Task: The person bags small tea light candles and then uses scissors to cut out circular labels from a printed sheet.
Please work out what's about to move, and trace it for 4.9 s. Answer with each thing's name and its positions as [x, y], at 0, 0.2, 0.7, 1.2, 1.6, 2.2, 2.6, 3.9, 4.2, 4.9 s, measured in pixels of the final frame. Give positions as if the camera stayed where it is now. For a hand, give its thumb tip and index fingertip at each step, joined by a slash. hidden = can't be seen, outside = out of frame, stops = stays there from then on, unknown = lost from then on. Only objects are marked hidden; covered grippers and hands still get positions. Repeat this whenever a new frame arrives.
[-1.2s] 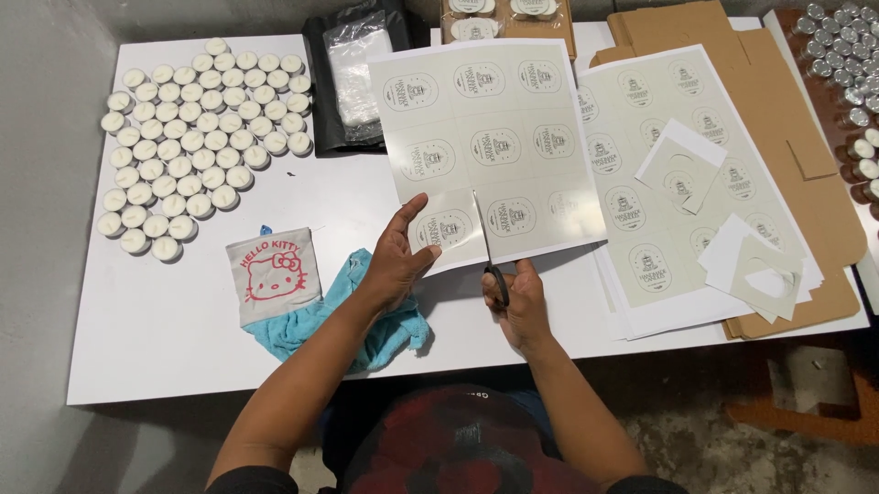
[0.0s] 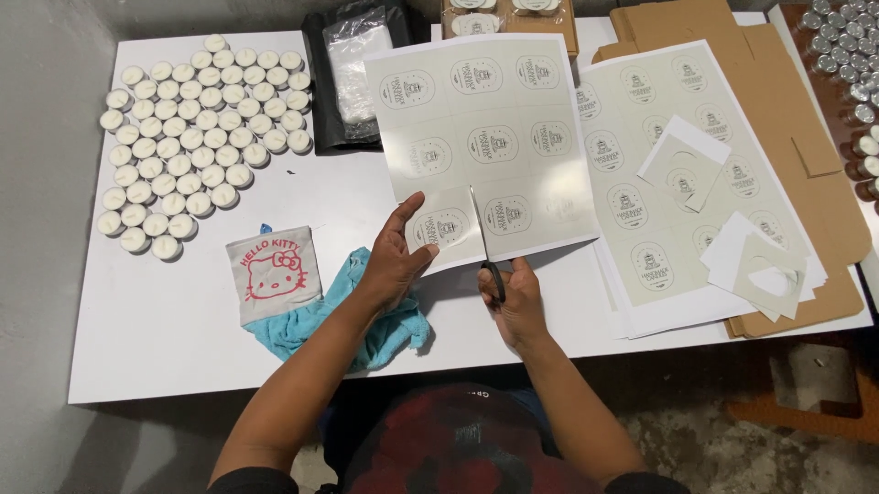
black-handled scissors: [488, 257] [486, 257] [487, 258] [487, 259] [490, 257] [488, 253] [491, 256] [506, 302] [527, 268] [523, 248]
printed label sheet: [488, 145] [486, 145] [488, 147] [488, 146] [487, 146] [485, 145] [493, 149] [491, 156] [482, 167] [478, 191]
small square printed label: [444, 228] [442, 229] [442, 230] [442, 230] [442, 231] [441, 230] [445, 231] [439, 234] [427, 242] [424, 252]
left hand: [436, 253]/[420, 195] [434, 251]/[419, 194] [437, 252]/[421, 195] [435, 252]/[420, 195] [436, 252]/[421, 196] [436, 252]/[421, 197] [439, 254]/[424, 199] [427, 254]/[416, 199] [418, 237]/[394, 198] [413, 241]/[371, 187]
right hand: [479, 272]/[492, 255] [476, 271]/[490, 254] [475, 271]/[488, 254] [476, 271]/[488, 253] [485, 268]/[489, 253] [489, 266]/[495, 269] [482, 264]/[489, 261] [511, 325]/[498, 320] [527, 298]/[526, 271] [529, 263]/[526, 250]

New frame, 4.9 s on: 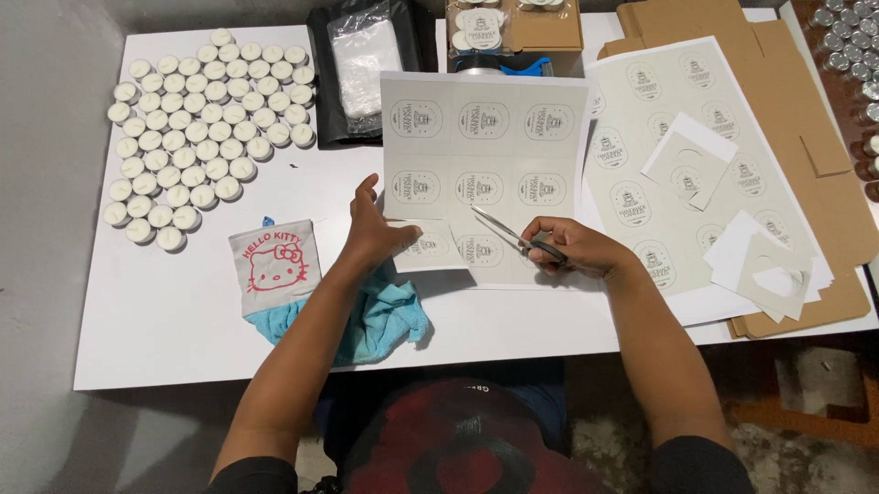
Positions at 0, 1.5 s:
black-handled scissors: [523, 243] [543, 149]
printed label sheet: [479, 185] [478, 231]
small square printed label: [424, 246] [375, 280]
left hand: [413, 234]/[372, 180] [371, 270]/[345, 219]
right hand: [529, 258]/[526, 245] [555, 176]/[549, 133]

